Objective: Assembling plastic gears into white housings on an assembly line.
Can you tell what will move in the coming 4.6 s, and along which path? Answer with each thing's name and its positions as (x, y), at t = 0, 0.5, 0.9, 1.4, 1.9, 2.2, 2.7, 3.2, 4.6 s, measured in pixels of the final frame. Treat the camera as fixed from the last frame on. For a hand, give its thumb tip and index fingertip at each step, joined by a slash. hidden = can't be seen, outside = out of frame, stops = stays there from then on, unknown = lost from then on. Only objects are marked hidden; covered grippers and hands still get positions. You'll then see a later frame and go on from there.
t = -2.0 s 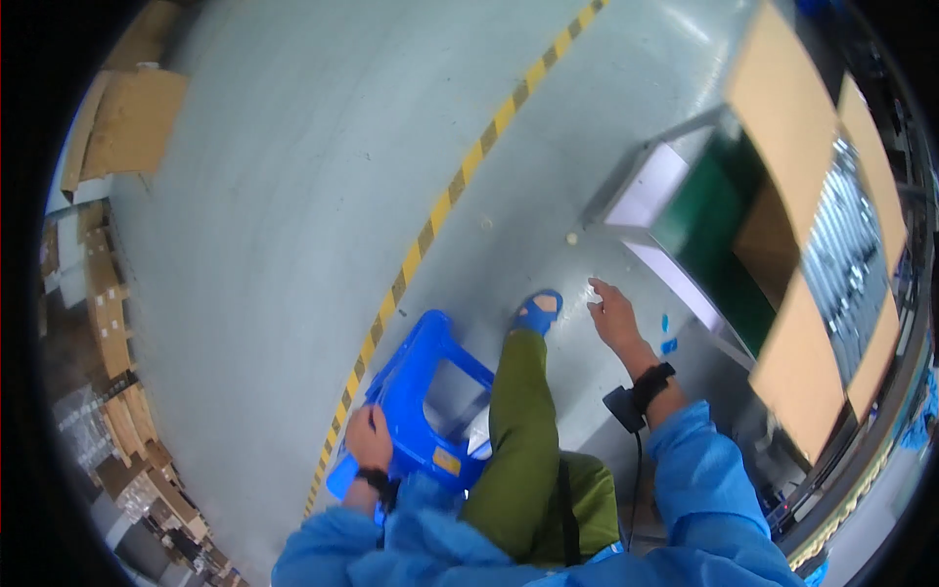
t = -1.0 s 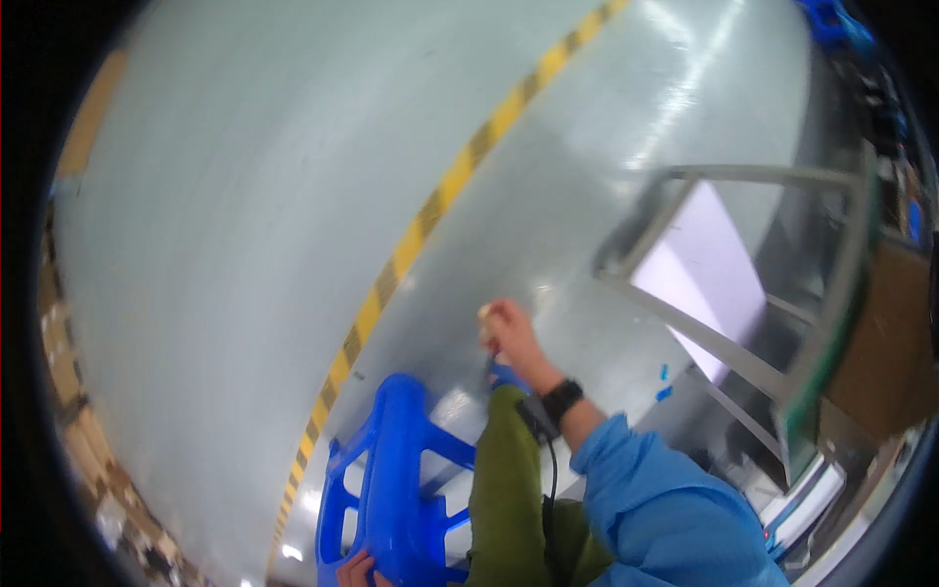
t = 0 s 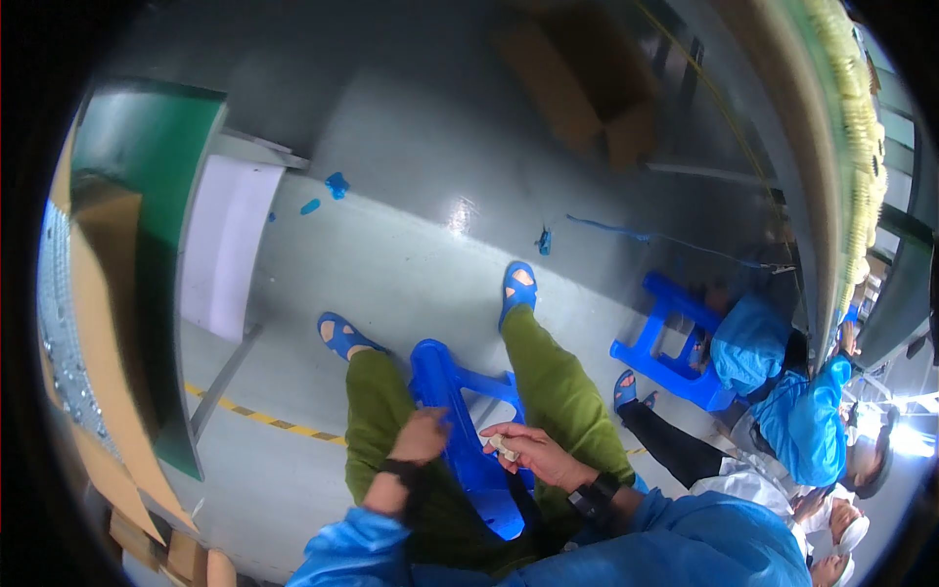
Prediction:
blue plastic stool: (467, 433) (465, 451) (464, 425) (553, 352) hidden hidden hidden hidden hidden
cream plastic gear: (508, 453) (518, 460) (520, 453) (846, 336) (848, 284) (847, 292) (855, 281) (841, 281) (850, 292)
cream plastic gear: (496, 442) (509, 448) (520, 439) (855, 320) (855, 270) stops
left hand: (446, 430)/(443, 415) (485, 508)/(477, 481) (478, 465)/(465, 442) (557, 297)/(542, 275) (564, 177)/(549, 168) (518, 144)/(503, 141) (553, 210)/(541, 201) (381, 261)/(389, 259) (799, 202)/(763, 198)
right hand: (505, 444)/(485, 436) (517, 447)/(498, 443) (525, 447)/(505, 437) (828, 336)/(845, 313) (844, 288)/(848, 267) (845, 291)/(855, 273) (848, 275)/(866, 258) (843, 284)/(853, 268) (839, 293)/(852, 280)

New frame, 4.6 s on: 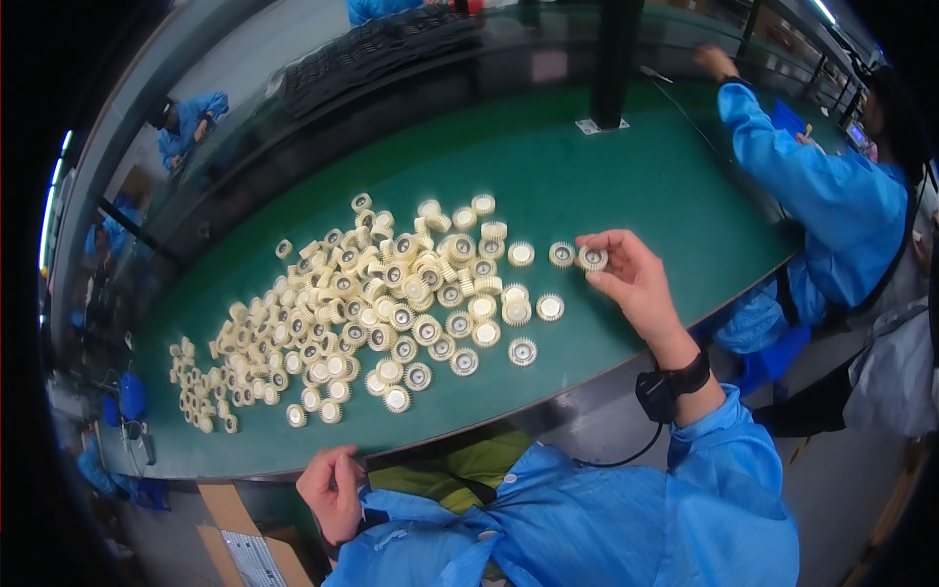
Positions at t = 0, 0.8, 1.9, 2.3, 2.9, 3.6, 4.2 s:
cream plastic gear: (593, 258) (572, 276) stops
cream plastic gear: (283, 248) (283, 248) (283, 248) (283, 248) (283, 248) (302, 210) (386, 165)
white housing with strip: hidden (214, 204) (214, 204) (214, 204) (214, 204) (294, 167) (327, 161)
left hand: (339, 456)/(350, 453) (349, 424)/(349, 432) (370, 434)/(364, 431) (372, 441)/(366, 437) (176, 389)/(188, 389) (291, 169)/(276, 164) (327, 168)/(312, 149)
right hand: (590, 275)/(590, 242) (528, 248)/(528, 234) (511, 228)/(485, 191) (444, 269)/(431, 252) (345, 200)/(332, 189) (324, 218)/(306, 214) (411, 189)/(398, 165)

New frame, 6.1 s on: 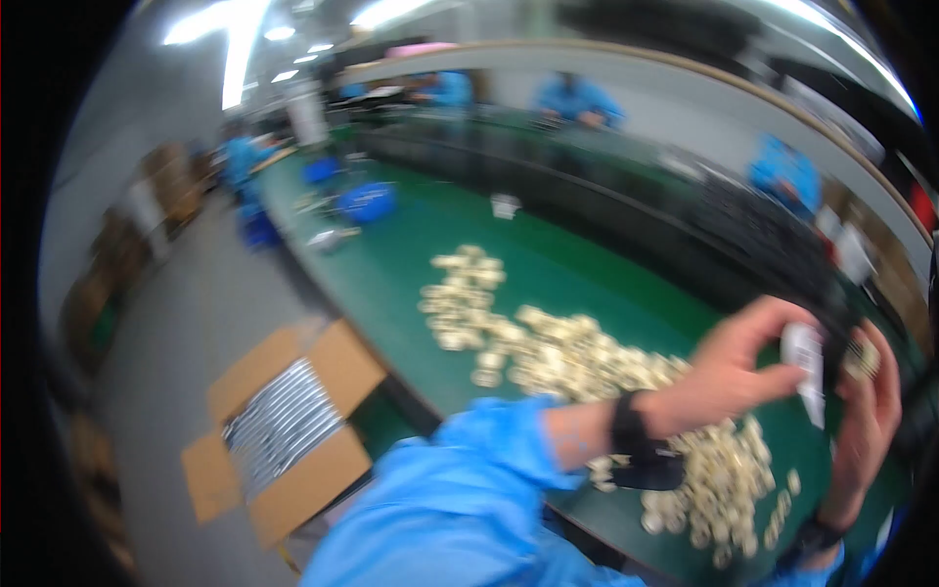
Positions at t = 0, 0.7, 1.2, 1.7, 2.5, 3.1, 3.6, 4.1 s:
cream plastic gear: (861, 357) (774, 451) (769, 472) (754, 469) (851, 291) (778, 351) (796, 359) (796, 359)
white housing with strip: (803, 361) (739, 453) (743, 473) (738, 475) (853, 294) (778, 354) (797, 363) (797, 363)
white housing with strip: (505, 205) (505, 205) (505, 205) (505, 205) (505, 205) (584, 261) (586, 245) (582, 203)
left hand: (800, 376)/(810, 320) (746, 484)/(764, 422) (747, 494)/(766, 444) (741, 487)/(758, 448) (660, 345)/(662, 331) (605, 247)/(595, 221) (599, 231)/(589, 225) (605, 194)/(605, 193)
right hand: (861, 372)/(869, 326) (761, 480)/(775, 435) (758, 500)/(775, 455) (742, 504)/(769, 445) (837, 295)/(834, 290) (773, 362)/(789, 346) (755, 406)/(745, 397) (808, 393)/(804, 392)

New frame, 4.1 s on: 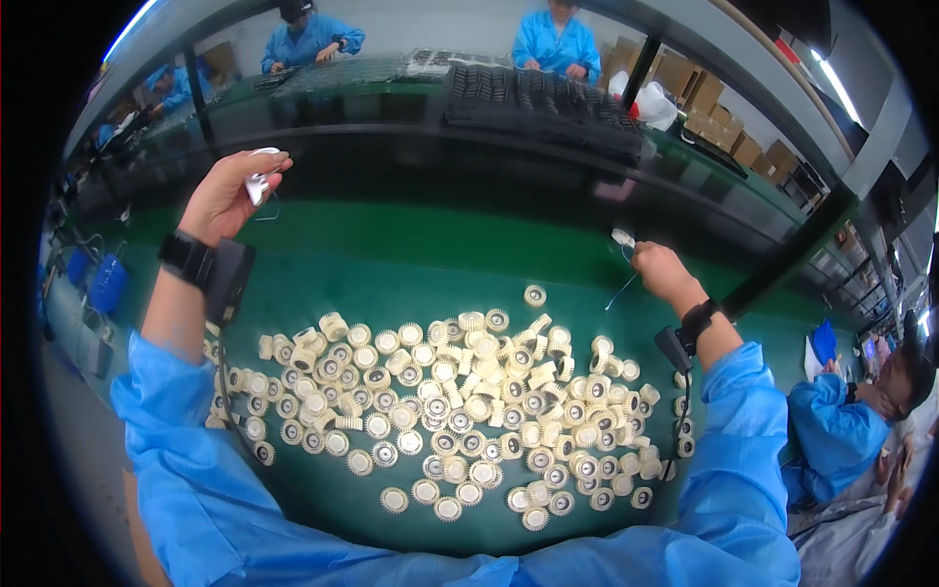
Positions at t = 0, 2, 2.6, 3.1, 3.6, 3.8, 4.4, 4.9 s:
white housing with strip: (261, 176) (545, 408) (555, 397) (619, 146) (443, 217) (502, 222) (555, 212) (555, 212)
cream plastic gear: hidden (563, 373) (566, 374) (624, 138) (443, 212) (501, 220) (553, 206) (553, 206)
left hand: (274, 154)/(278, 149) (545, 453)/(556, 407) (549, 462)/(560, 421) (355, 247)/(354, 246) (375, 244)/(380, 254) (341, 407)/(365, 391) (321, 488)/(335, 473) (443, 560)/(408, 493)
right hand: (646, 271)/(640, 270) (589, 470)/(585, 428) (563, 481)/(581, 434) (590, 158)/(564, 144) (428, 251)/(425, 219) (501, 239)/(501, 214) (589, 242)/(592, 212) (646, 502)/(706, 450)

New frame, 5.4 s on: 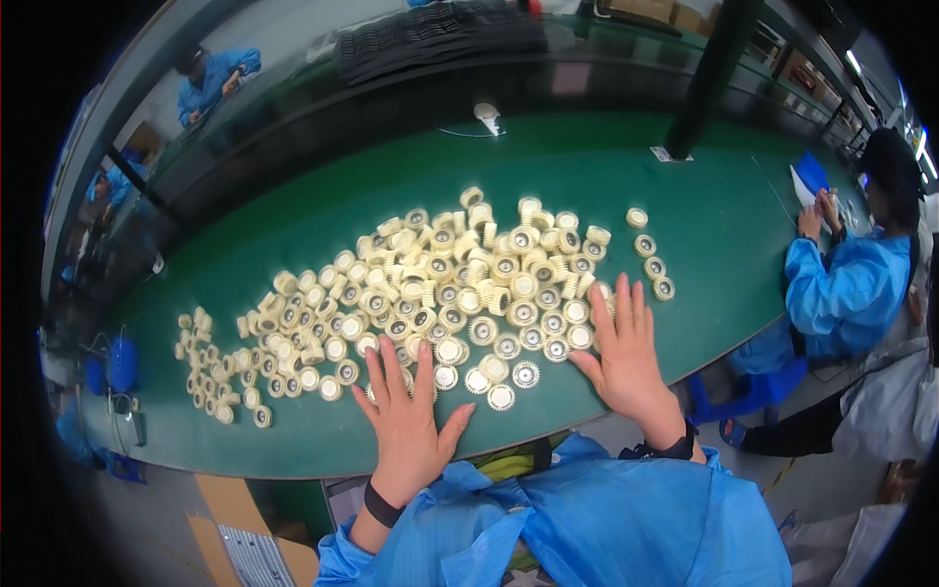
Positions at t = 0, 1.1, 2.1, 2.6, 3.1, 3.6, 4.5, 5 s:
white housing with strip: (159, 264) (159, 264) (159, 264) (159, 264) (159, 264) (159, 264) (233, 202) (108, 156)
cream plastic gear: (637, 217) (602, 222) (584, 214) (570, 220) (576, 232) (579, 230) (594, 227) (579, 225)
left hand: (469, 410)/(421, 350) (432, 408)/(404, 367) (427, 413)/(408, 377) (423, 405)/(406, 372) (331, 418)/(302, 374) (181, 199)/(176, 208) (255, 203)/(246, 200) (108, 148)/(99, 161)
right hand: (574, 354)/(599, 288) (615, 232)/(612, 216) (615, 214)/(579, 188) (595, 218)/(563, 199) (598, 225)/(569, 208) (598, 219)/(575, 207) (609, 225)/(588, 209) (596, 223)/(574, 202)

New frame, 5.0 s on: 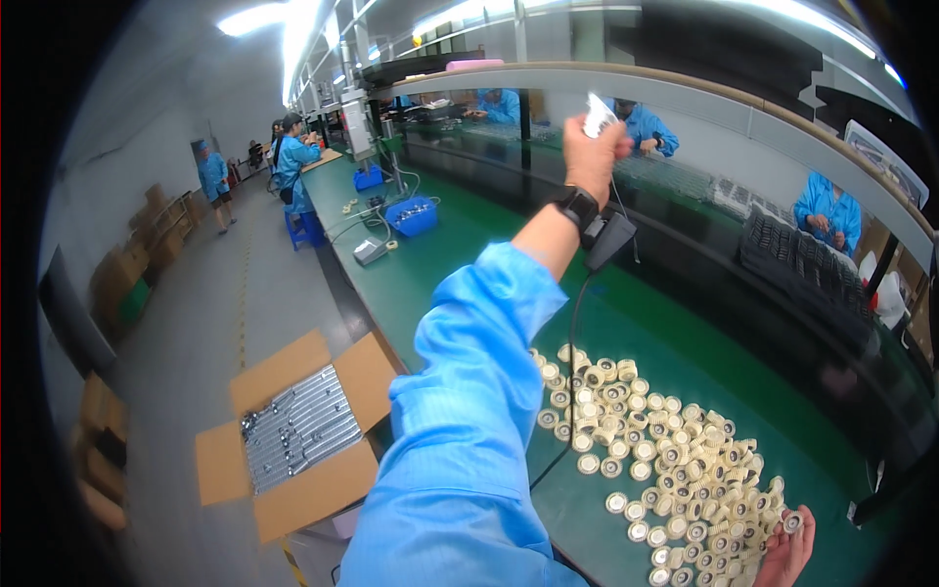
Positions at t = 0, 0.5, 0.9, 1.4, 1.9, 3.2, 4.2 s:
white housing with strip: (597, 117) (276, 531) (642, 566) (653, 584) outside (828, 456) (795, 410)
cream plastic gear: (792, 522) (793, 536) outside outside outside (824, 471) (800, 413)
left hand: (622, 124)/(598, 114) (233, 516)/(185, 385) outside/(665, 556) outside/(672, 572) outside (657, 549)/(678, 510) (620, 524)/(635, 514)
right hand: (800, 530)/(803, 507) (789, 556)/(808, 521) outside outside/(682, 579) outside (842, 438)/(840, 439) (861, 488)/(868, 472)

